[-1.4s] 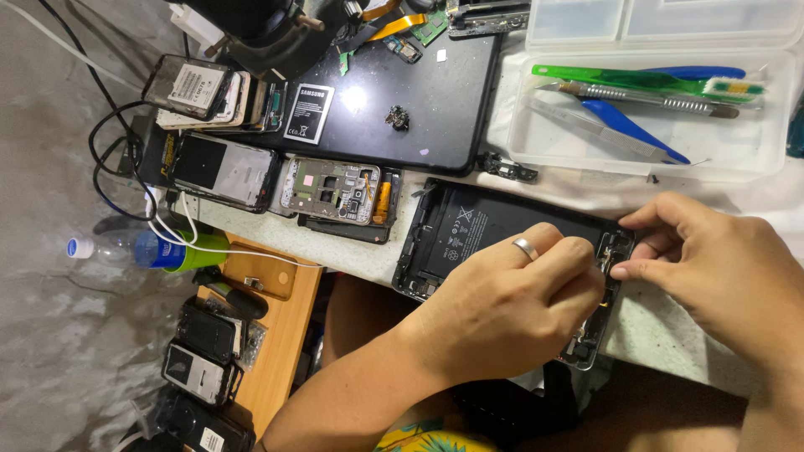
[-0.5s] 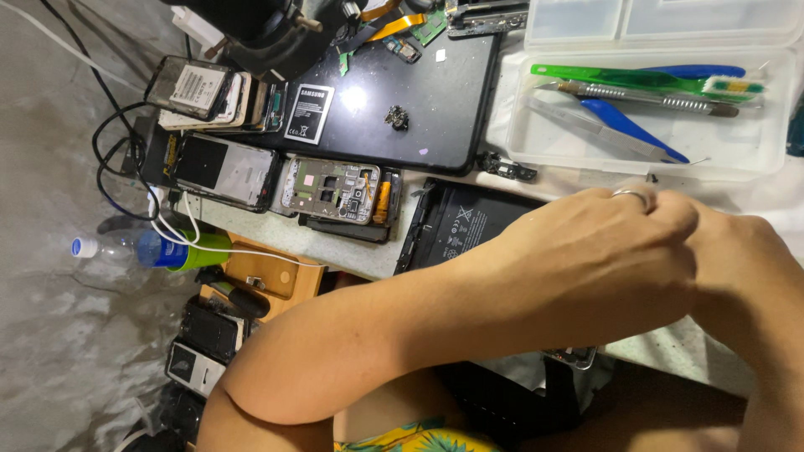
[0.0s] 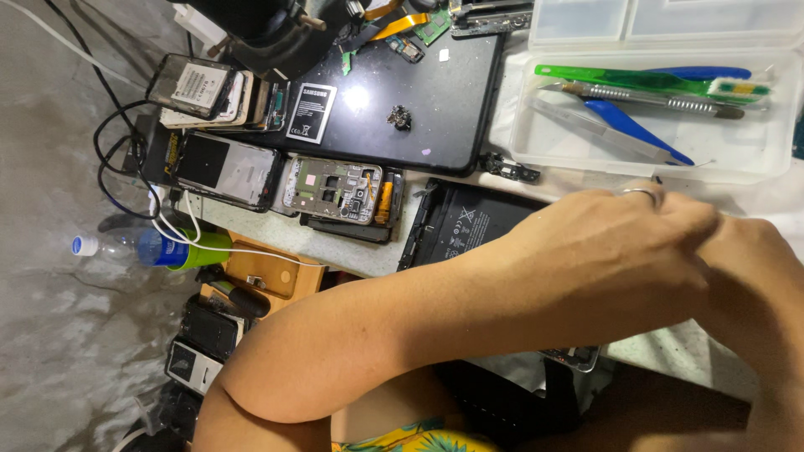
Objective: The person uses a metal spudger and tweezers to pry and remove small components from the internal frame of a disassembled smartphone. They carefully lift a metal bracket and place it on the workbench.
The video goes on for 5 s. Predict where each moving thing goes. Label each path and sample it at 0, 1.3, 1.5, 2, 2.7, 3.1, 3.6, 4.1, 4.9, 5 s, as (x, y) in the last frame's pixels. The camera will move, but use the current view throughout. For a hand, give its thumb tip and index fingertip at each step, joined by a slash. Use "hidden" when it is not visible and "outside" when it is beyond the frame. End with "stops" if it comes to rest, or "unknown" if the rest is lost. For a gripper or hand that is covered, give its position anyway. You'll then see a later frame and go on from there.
left hand: (670, 293)/(650, 291) (687, 242)/(672, 225) (678, 248)/(666, 232) (681, 248)/(666, 232) (695, 260)/(704, 232) (703, 275)/(711, 257) (686, 263)/(699, 227) (684, 254)/(685, 227) (517, 298)/(478, 275) (496, 308)/(472, 278)
right hand: (643, 251)/(649, 223) (646, 249)/(651, 234) (639, 247)/(650, 226) (650, 246)/(651, 228) (664, 252)/(668, 242) (672, 256)/(677, 257) (648, 243)/(650, 240) (638, 249)/(657, 243) (595, 276)/(608, 269) (597, 268)/(615, 269)

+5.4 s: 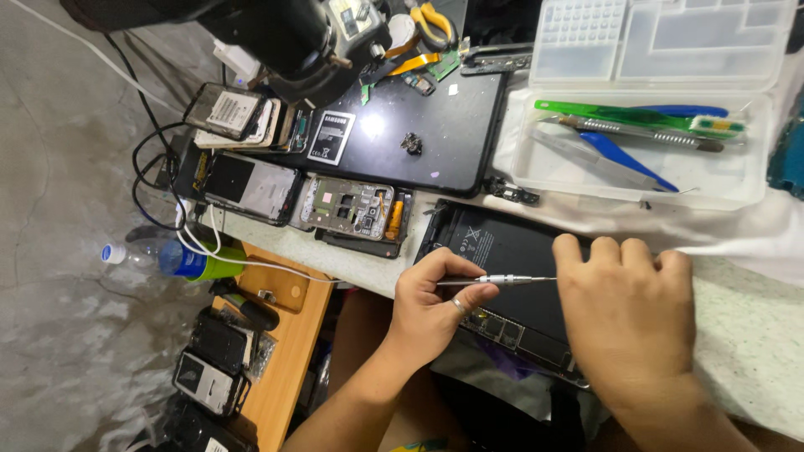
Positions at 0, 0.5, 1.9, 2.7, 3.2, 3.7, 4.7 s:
precision screwdriver with red cap: (490, 280) (488, 276) (482, 266) (565, 254) (567, 253) (566, 251) hidden
left hand: (491, 289)/(481, 281) (489, 284)/(476, 276) (471, 272)/(465, 263) (575, 279)/(572, 265) (576, 275)/(576, 268) (578, 272)/(578, 267) (583, 280)/(583, 267)
right hand: (589, 275)/(582, 266) (590, 269)/(583, 255) (581, 272)/(590, 244) (598, 270)/(591, 247) (591, 274)/(592, 255) (594, 273)/(592, 252) (595, 274)/(590, 248)

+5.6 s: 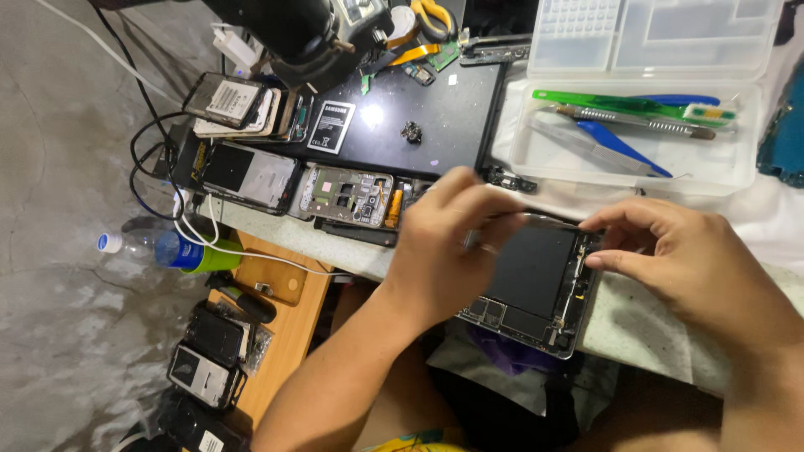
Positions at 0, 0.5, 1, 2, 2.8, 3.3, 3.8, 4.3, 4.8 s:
precision screwdriver with red cap: (518, 216) (497, 239) (481, 260) (484, 263) (522, 321) (522, 330) (522, 329) (537, 185) hidden
left hand: (517, 215)/(514, 207) (477, 237)/(470, 236) (464, 261)/(459, 257) (476, 259)/(468, 254) (504, 336)/(511, 322) (500, 349)/(513, 339) (509, 346)/(512, 333) (511, 199)/(523, 185) (601, 138)/(602, 136)
right hand: (593, 262)/(590, 236) (577, 257)/(576, 253) (411, 141)/(424, 138) (557, 364)/(594, 252) (557, 358)/(586, 259) (558, 357)/(586, 260) (558, 358)/(585, 259) (563, 355)/(587, 256) (563, 353)/(588, 254)

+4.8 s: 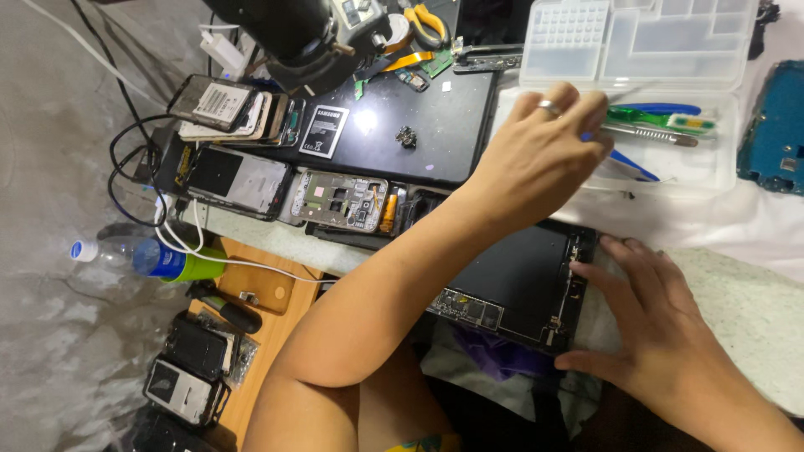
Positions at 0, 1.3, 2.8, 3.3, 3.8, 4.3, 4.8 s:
curved metal tweezers: hidden (501, 342) (513, 333) (514, 328) (514, 328) (507, 330) (507, 330)
left hand: (592, 148)/(592, 146) (492, 361)/(495, 336) (488, 356)/(497, 334) (489, 352)/(496, 336) (493, 356)/(500, 335) (492, 343)/(499, 332) (490, 338)/(499, 330)

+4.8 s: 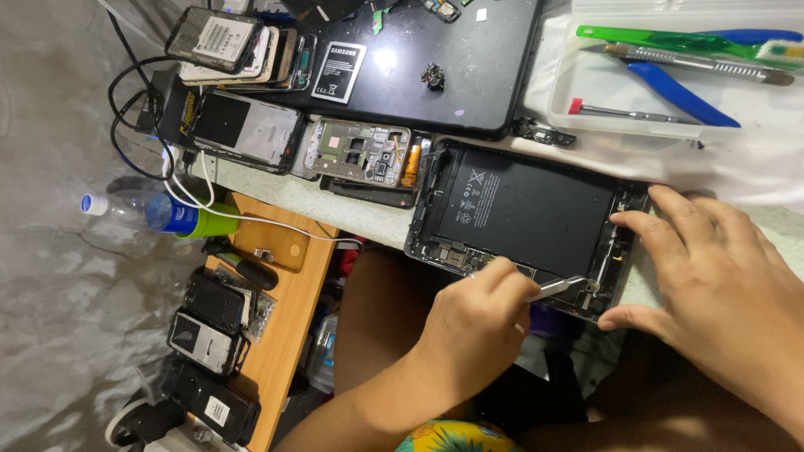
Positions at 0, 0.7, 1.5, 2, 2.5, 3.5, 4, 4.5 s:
curved metal tweezers: (541, 293) (534, 294) (539, 293) (540, 296) (537, 293) (429, 145) (454, 128) (463, 124)
small metal bracket: hidden hidden hidden (590, 288) (589, 288) (469, 110) (487, 95) (490, 98)
left hand: (522, 301)/(533, 292) (524, 301)/(530, 292) (515, 312)/(525, 301) (522, 310)/(531, 299) (521, 305)/(540, 286) (430, 167)/(427, 134) (434, 148)/(444, 123) (441, 144)/(448, 132)

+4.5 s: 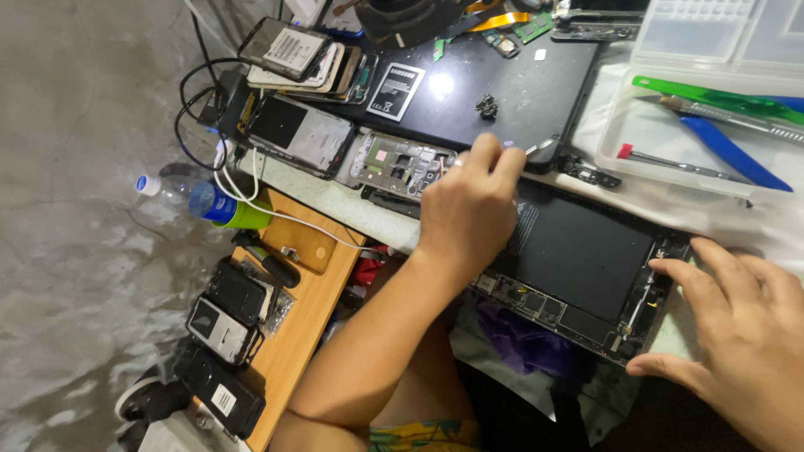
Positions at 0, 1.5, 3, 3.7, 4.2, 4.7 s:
curved metal tweezers: (524, 156) (581, 332) stops
left hand: (499, 171)/(509, 161) (553, 343)/(567, 330) (564, 354)/(563, 341) (570, 351)/(569, 340) (557, 345)/(564, 335) (550, 343)/(568, 326)

